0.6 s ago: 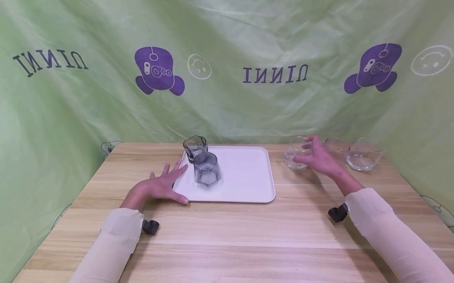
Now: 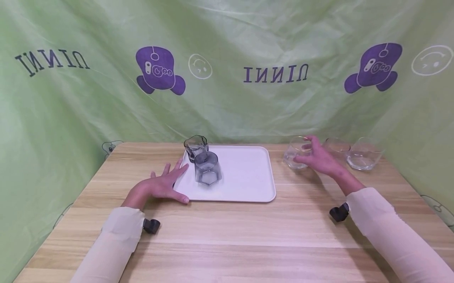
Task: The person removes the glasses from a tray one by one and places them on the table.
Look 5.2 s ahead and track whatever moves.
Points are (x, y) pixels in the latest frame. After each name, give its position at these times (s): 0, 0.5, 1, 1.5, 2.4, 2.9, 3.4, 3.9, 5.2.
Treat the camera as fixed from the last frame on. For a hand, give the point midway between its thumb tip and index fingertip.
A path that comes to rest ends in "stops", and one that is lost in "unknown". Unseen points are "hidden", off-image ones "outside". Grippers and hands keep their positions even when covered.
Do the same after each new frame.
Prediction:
right hand: (301, 147) (299, 145) (292, 139) (259, 147) (217, 161) (209, 162) (205, 166) stops

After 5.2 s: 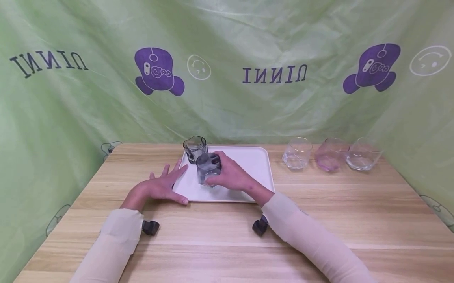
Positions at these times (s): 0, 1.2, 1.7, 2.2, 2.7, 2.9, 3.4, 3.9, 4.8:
smoky gray faceted glass: (209, 169) (263, 166) (291, 169) (317, 169) (336, 172) (344, 173) (362, 173) (366, 175) (367, 175)
right hand: (207, 169) (262, 166) (291, 168) (319, 168) (341, 171) (349, 171) (366, 172) (373, 172) (369, 175)

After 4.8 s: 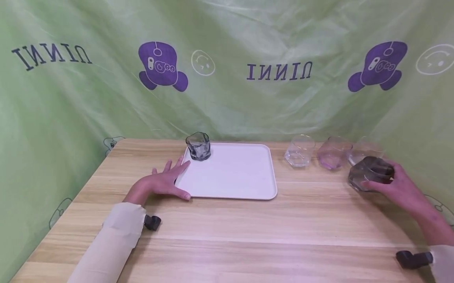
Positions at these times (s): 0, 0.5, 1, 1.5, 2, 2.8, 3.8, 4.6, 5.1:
right hand: (372, 174) (380, 167) (379, 153) (340, 149) (285, 154) (245, 148) (220, 144) (208, 145) (201, 144)

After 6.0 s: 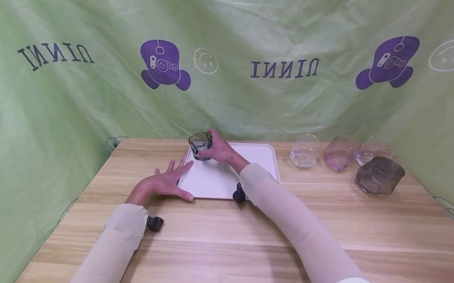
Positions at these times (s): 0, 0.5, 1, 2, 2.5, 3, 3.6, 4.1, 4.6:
small dark twisted glass: (201, 146) (201, 146) (201, 147) (218, 147) (246, 148) (283, 157) (321, 164) (333, 170) (336, 172)
right hand: (202, 142) (200, 144) (200, 145) (218, 144) (245, 146) (283, 154) (322, 163) (333, 164) (336, 167)

